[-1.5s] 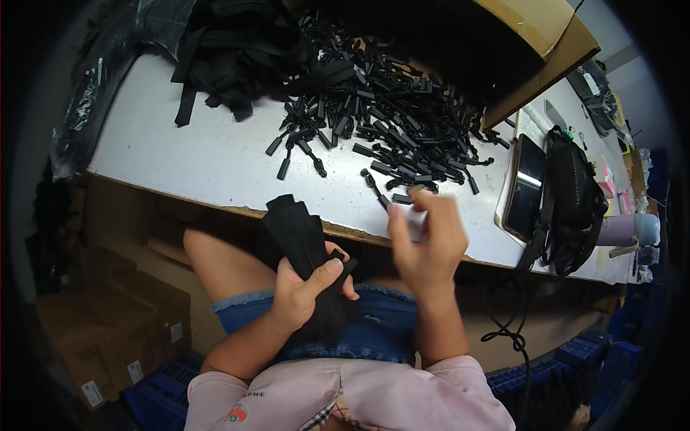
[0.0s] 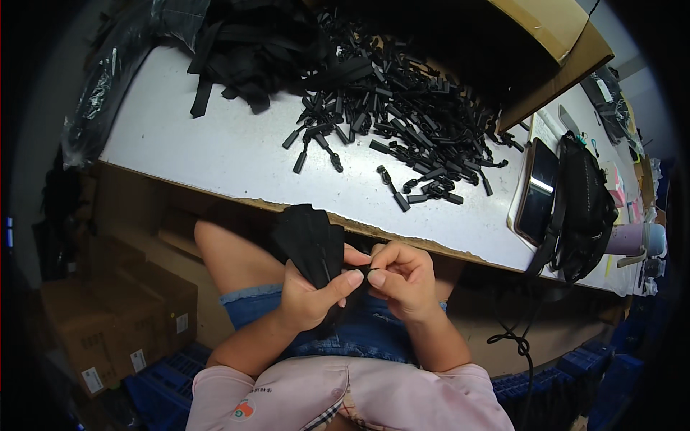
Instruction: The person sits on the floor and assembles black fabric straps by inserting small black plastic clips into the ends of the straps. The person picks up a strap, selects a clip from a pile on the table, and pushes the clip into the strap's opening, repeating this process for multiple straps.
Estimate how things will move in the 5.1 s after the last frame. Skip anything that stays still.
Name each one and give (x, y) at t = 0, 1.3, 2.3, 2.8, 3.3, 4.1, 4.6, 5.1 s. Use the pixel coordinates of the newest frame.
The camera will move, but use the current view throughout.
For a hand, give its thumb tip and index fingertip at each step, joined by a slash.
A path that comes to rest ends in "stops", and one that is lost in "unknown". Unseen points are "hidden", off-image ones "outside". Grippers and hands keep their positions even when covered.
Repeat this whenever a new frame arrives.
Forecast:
bundle of black fabric straps: (317, 256) (315, 246) (304, 241) (320, 252) (310, 259) (314, 251) (313, 252) (325, 262)
black plastic zipper clip: (394, 190) (394, 190) (382, 178) (362, 228) (359, 236) (359, 263) (359, 267) (363, 258)
left hand: (357, 274)/(359, 260) (344, 258)/(347, 254) (333, 252)/(340, 245) (355, 260)/(356, 256) (351, 267)/(347, 248) (352, 270)/(354, 254) (352, 274)/(353, 263) (355, 281)/(357, 274)
right hand: (372, 275)/(375, 274) (346, 293)/(361, 285) (380, 186)/(386, 178) (372, 261)/(366, 248) (362, 267)/(367, 260) (363, 272)/(364, 271) (363, 277)/(367, 272) (364, 280)/(370, 272)

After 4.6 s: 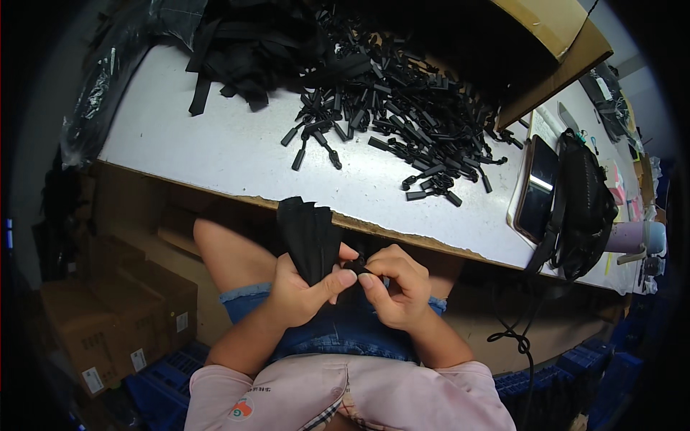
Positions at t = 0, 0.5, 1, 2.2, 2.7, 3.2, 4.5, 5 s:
bundle of black fabric straps: (313, 249) (325, 260) (320, 265) (314, 255) (309, 249) (332, 311) (327, 251) (311, 257)
black plastic zipper clip: (423, 175) (423, 175) (423, 175) (423, 175) (423, 175) (423, 175) (360, 232) (356, 232)
left hand: (352, 271)/(353, 260) (355, 279)/(357, 271) (357, 286)/(356, 275) (352, 274)/(349, 266) (353, 269)/(346, 255) (363, 288)/(365, 279) (363, 262)/(362, 256) (355, 266)/(351, 248)
right hand: (363, 275)/(367, 270) (364, 278)/(370, 270) (365, 284)/(372, 274) (362, 271)/(366, 257) (365, 267)/(369, 264) (367, 275)/(370, 273) (381, 263)/(377, 252) (370, 266)/(374, 256)

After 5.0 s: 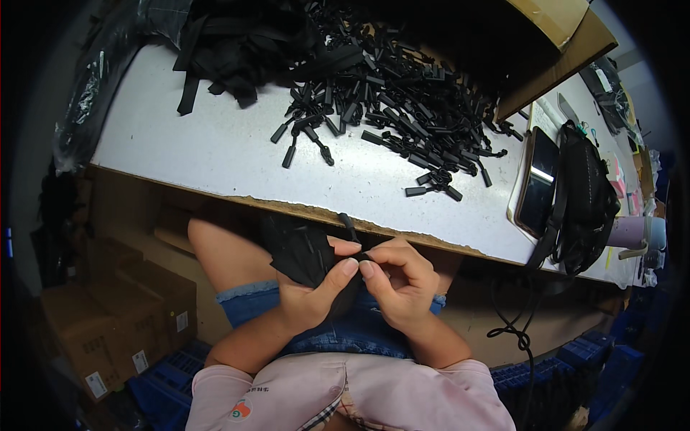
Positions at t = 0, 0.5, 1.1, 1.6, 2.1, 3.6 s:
bundle of black fabric straps: (305, 256) (309, 251) (307, 246) (323, 240) (306, 267) (323, 246)
black plastic zipper clip: (350, 231) (361, 263) (362, 267) hidden hidden hidden
black plastic zipper clip: (447, 190) (447, 190) (447, 190) (447, 190) (447, 190) (362, 261)
left hand: (351, 265)/(346, 247) (354, 274)/(356, 259) (349, 271)/(350, 264) (342, 262)/(346, 246) (357, 281)/(352, 267) (351, 274)/(352, 258)
right hand: (366, 265)/(369, 255) (367, 271)/(370, 268) (361, 277)/(366, 270) (345, 281)/(355, 267) (363, 276)/(365, 273) (373, 263)/(371, 256)

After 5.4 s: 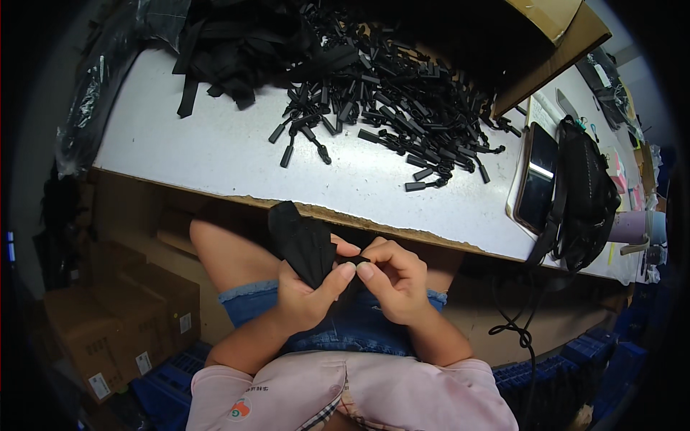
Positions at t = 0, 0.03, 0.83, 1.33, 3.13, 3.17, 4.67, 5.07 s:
bundle of black fabric straps: (307, 250) (308, 250) (305, 237) (313, 248) (320, 246) (323, 246) (308, 252) (312, 244)
black plastic zipper clip: (424, 184) (424, 184) (424, 184) (424, 184) (364, 237) (365, 237) (360, 260) (355, 263)
left hand: (350, 268)/(349, 245) (351, 269)/(350, 246) (339, 256)/(338, 254) (350, 271)/(350, 254) (362, 264)/(362, 255) (362, 265)/(363, 256) (352, 267)/(354, 252) (348, 261)/(350, 256)
right hand: (360, 269)/(361, 267) (361, 269)/(361, 268) (347, 292)/(353, 278) (364, 271)/(363, 266) (377, 258)/(383, 251) (375, 260)/(381, 253) (364, 269)/(365, 264) (361, 269)/(364, 258)

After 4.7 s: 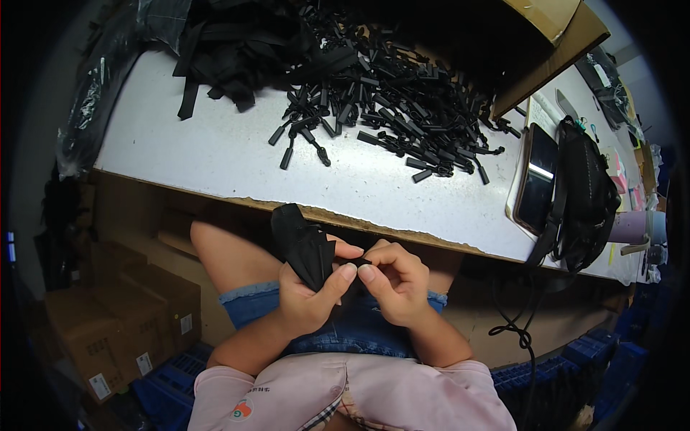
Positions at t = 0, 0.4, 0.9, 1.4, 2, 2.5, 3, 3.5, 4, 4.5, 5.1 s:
bundle of black fabric straps: (308, 253) (312, 245) (333, 248) (309, 280) (320, 238) (325, 246) (316, 248) (311, 256) (310, 258) (318, 253) (306, 253)
black plastic zipper clip: (424, 165) (424, 165) (424, 165) (424, 165) (421, 181) (371, 241) (369, 240) (368, 228) (389, 226) (377, 233) (358, 230)
left hand: (352, 268)/(354, 253) (348, 262)/(350, 257) (352, 278)/(356, 267) (362, 280)/(359, 270) (356, 255)/(354, 248) (362, 269)/(364, 257) (360, 266)/(361, 257) (358, 264)/(357, 257) (358, 265)/(358, 258) (360, 268)/(356, 258) (351, 262)/(353, 244)
right hand: (363, 270)/(364, 266) (360, 270)/(364, 259) (352, 262)/(359, 245) (366, 271)/(364, 269) (437, 202)/(439, 196) (383, 254)/(373, 247) (382, 252)/(370, 248) (380, 245)/(371, 240) (385, 249)/(376, 246) (380, 253)/(375, 247) (366, 262)/(367, 251)

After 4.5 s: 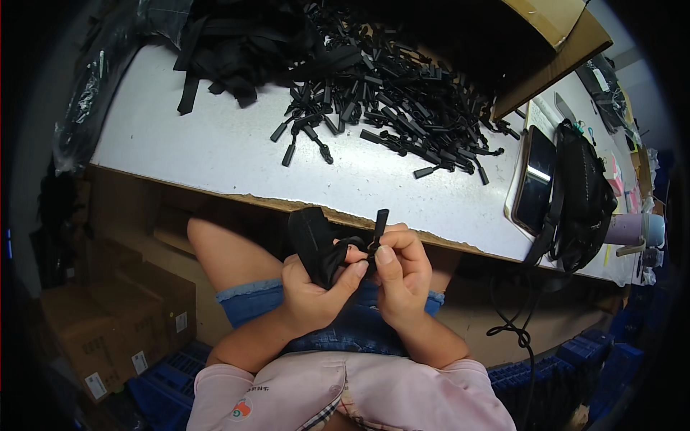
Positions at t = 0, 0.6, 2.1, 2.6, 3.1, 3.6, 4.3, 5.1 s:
bundle of black fabric straps: (318, 251) (306, 251) (304, 247) (301, 233) (308, 236) (340, 313) (316, 238) (326, 240)
black plastic zipper clip: (378, 232) (358, 228) hidden hidden hidden hidden hidden hidden
black plastic zipper clip: (431, 169) (431, 169) (431, 169) (431, 169) (431, 169) (431, 169) (431, 169) (373, 246)
left hand: (360, 267)/(357, 257) (352, 260)/(354, 243) (349, 270)/(353, 260) (331, 248)/(336, 247) (344, 269)/(343, 250) (364, 292)/(367, 280) (343, 251)/(348, 246) (361, 259)/(362, 252)
right hand: (380, 251)/(376, 246) (366, 260)/(367, 249) (359, 276)/(368, 269) (341, 294)/(349, 286) (357, 267)/(360, 259) (370, 273)/(369, 267) (442, 214)/(454, 193) (375, 264)/(379, 255)

